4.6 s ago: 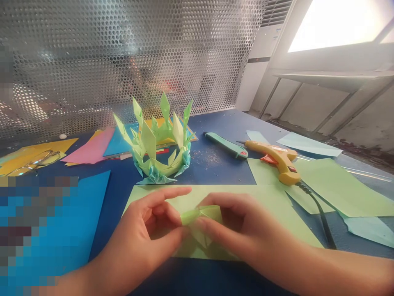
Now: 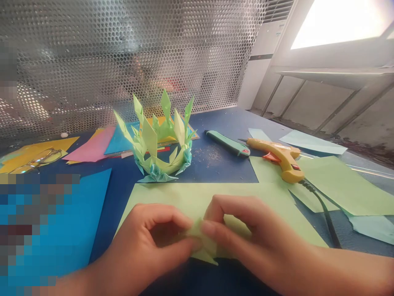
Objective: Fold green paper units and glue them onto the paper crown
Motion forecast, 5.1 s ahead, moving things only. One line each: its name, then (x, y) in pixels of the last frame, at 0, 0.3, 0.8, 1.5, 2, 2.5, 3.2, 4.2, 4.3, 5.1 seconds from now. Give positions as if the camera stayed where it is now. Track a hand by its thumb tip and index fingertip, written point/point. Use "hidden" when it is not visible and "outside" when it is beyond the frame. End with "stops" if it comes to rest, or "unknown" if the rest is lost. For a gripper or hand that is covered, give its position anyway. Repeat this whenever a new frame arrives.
folded light green paper unit: (200, 238) (197, 223) (197, 220) (193, 223) (189, 217) (187, 222) (184, 230) (189, 224) (190, 226) (191, 212)
left hand: (201, 237)/(196, 244) (198, 223)/(193, 241) (191, 212)/(194, 228) (197, 229)/(194, 228) (198, 227)/(192, 209) (201, 233)/(200, 225) (191, 238)/(192, 213) (204, 231)/(190, 185) (204, 239)/(194, 191) (193, 207)/(185, 224)
right hand: (197, 221)/(221, 243) (192, 234)/(215, 237) (196, 224)/(214, 227) (201, 221)/(211, 210) (201, 216)/(194, 207) (200, 227)/(201, 226) (190, 236)/(210, 242) (194, 231)/(216, 241) (197, 230)/(221, 243) (195, 215)/(205, 223)

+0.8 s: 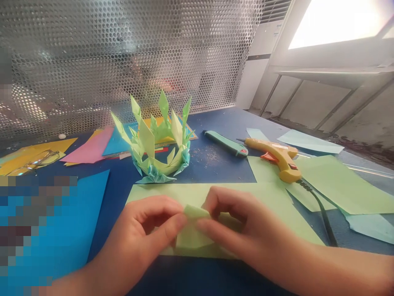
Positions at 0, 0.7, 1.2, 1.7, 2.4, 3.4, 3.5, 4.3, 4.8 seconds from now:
folded light green paper unit: (194, 221) (190, 224) (186, 218) (185, 223) (182, 231) (186, 225) (188, 227) (188, 213) (190, 226)
left hand: (188, 213)/(191, 229) (194, 230)/(191, 229) (196, 228)/(189, 210) (198, 234)/(198, 226) (189, 239)/(190, 214) (202, 232)/(188, 186) (202, 240)/(192, 191) (190, 208)/(183, 225) (187, 219)/(183, 211)
right hand: (194, 225)/(212, 228) (198, 222)/(208, 211) (198, 217)/(191, 208) (197, 228)/(198, 227) (187, 237)/(208, 243) (192, 232)/(213, 242) (195, 231)/(218, 244) (193, 216)/(202, 224) (204, 220)/(202, 218)

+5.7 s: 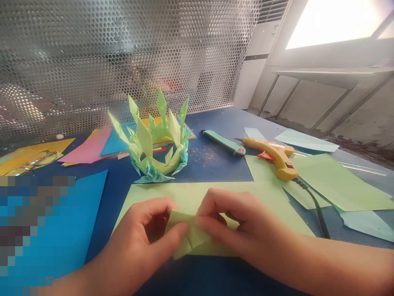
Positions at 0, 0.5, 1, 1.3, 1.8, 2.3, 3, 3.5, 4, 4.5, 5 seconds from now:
folded light green paper unit: (190, 230) (181, 219) (184, 220) (185, 226) (185, 230) (193, 239) (180, 208) (182, 212) (181, 211) (180, 211) (181, 216)
left hand: (192, 220)/(188, 233) (183, 204)/(179, 198) (191, 220)/(189, 210) (185, 218)/(190, 210) (185, 224)/(190, 217) (193, 233)/(192, 213) (185, 206)/(179, 210) (188, 210)/(183, 208) (183, 199)/(179, 193) (188, 212)/(181, 190) (193, 216)/(187, 217)
right hand: (196, 216)/(211, 229) (192, 227)/(189, 226) (201, 213)/(202, 225) (199, 222)/(204, 235) (200, 220)/(193, 212) (207, 207)/(207, 221) (202, 216)/(202, 228) (201, 213)/(199, 224) (203, 225)/(187, 231) (194, 232)/(194, 234) (198, 216)/(209, 228)

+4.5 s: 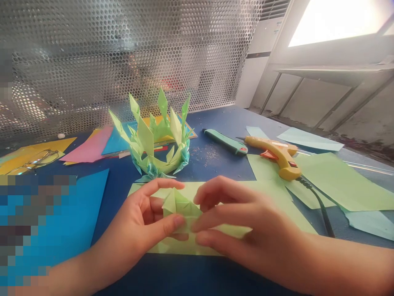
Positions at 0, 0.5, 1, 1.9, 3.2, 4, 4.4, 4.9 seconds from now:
folded light green paper unit: (182, 210) (183, 215) (184, 230) (186, 229) (186, 222) (189, 228) (191, 225) (186, 223)
left hand: (190, 211)/(183, 189) (195, 215)/(189, 216) (199, 245)/(193, 197) (189, 210)/(183, 205) (189, 220)/(194, 191) (183, 208)/(193, 189) (191, 225)/(206, 200) (190, 223)/(201, 202)
right hand: (196, 231)/(196, 233) (200, 216)/(212, 228) (207, 216)/(209, 235) (205, 233)/(187, 230) (194, 218)/(208, 225) (190, 223)/(208, 225) (192, 218)/(209, 230) (195, 217)/(208, 229)

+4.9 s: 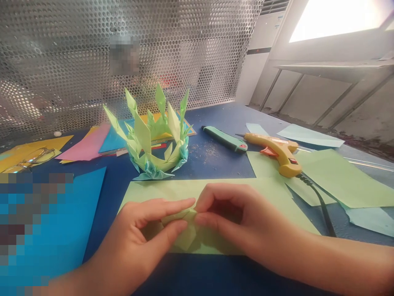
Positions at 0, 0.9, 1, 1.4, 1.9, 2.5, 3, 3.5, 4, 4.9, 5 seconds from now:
folded light green paper unit: (185, 221) (181, 207) (181, 209) (182, 211) (181, 208) (181, 216) (183, 217) (185, 218) (180, 210) (180, 217) (181, 215)
left hand: (188, 221)/(200, 200) (188, 210)/(181, 220) (190, 211)/(191, 214) (191, 208)/(197, 210) (188, 209)/(190, 232) (201, 230)/(193, 246) (199, 227)/(203, 239) (193, 218)/(203, 235) (197, 224)/(197, 222) (195, 223)/(192, 232) (194, 223)/(193, 232)
right hand: (193, 216)/(207, 228) (200, 211)/(203, 217) (200, 209)/(202, 219) (201, 209)/(192, 213) (204, 205)/(193, 209) (200, 213)/(195, 215) (201, 216)/(196, 220) (201, 210)/(202, 225) (202, 213)/(203, 229) (193, 220)/(205, 237) (194, 218)/(204, 236)

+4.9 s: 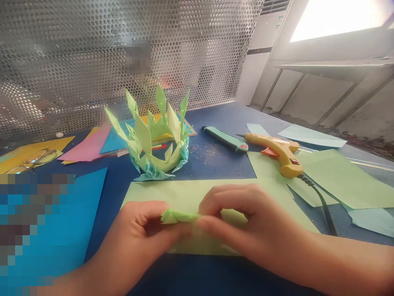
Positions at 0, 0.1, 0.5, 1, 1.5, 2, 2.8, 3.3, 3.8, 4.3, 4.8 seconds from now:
folded light green paper unit: (181, 217) (182, 215) (184, 211) (186, 211) (184, 219) (181, 221) (179, 223) (172, 200) (176, 202) (177, 204) (175, 200)
left hand: (196, 223)/(192, 233) (195, 223)/(193, 233) (199, 227)/(205, 223) (202, 242)/(199, 218) (192, 222)/(186, 239) (190, 228)/(179, 245) (189, 216)/(184, 247) (172, 190)/(172, 219) (181, 202)/(175, 231) (175, 192)/(177, 170) (176, 189)/(173, 176)
right hand: (194, 220)/(206, 238) (194, 218)/(205, 237) (199, 213)/(210, 232) (199, 217)/(205, 227) (204, 217)/(208, 229) (201, 221)/(192, 233) (194, 225)/(192, 232) (162, 207)/(187, 203) (165, 214)/(194, 217) (192, 201)/(187, 217) (184, 210)/(180, 211)

